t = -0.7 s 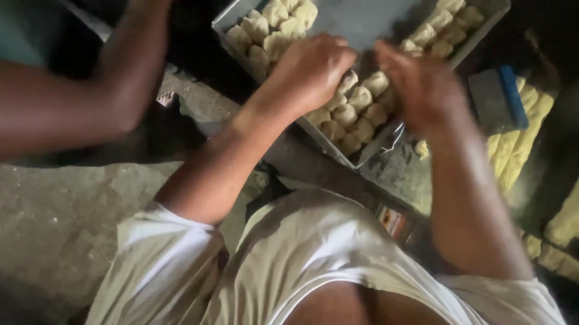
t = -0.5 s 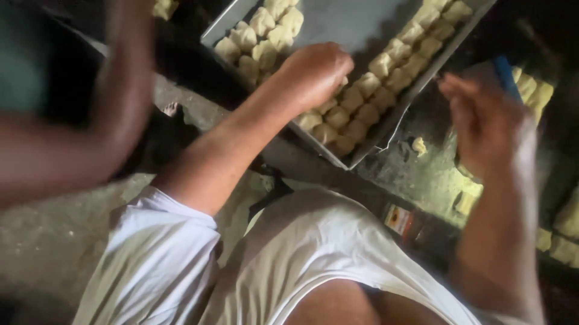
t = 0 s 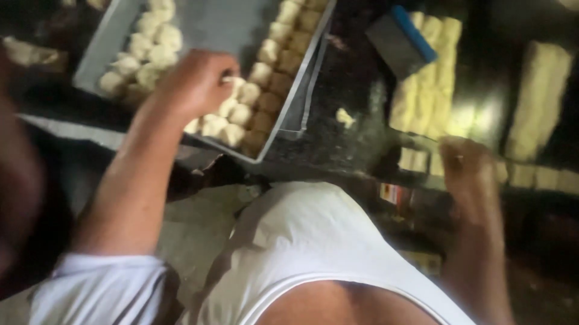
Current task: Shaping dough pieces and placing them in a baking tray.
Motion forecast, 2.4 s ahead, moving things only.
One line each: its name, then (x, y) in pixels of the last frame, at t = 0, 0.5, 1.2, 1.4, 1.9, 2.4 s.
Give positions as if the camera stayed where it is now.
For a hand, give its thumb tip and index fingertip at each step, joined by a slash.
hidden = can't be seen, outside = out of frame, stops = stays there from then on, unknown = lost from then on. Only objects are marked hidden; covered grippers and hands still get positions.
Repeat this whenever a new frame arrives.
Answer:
shaped dough ball: (233, 87) (219, 88) stops
small cut dough piece: (413, 160) (337, 159) (352, 144) (356, 148) (375, 158) (360, 143)
left hand: (231, 86)/(233, 80) (343, 169)/(346, 158) (353, 156)/(355, 149) (354, 144)/(366, 138) (378, 173)/(370, 164) (358, 155)/(371, 139)
right hand: (444, 146)/(443, 143) (353, 144)/(350, 136) (357, 148)/(358, 134) (361, 160)/(363, 142) (385, 149)/(383, 138) (361, 176)/(368, 155)

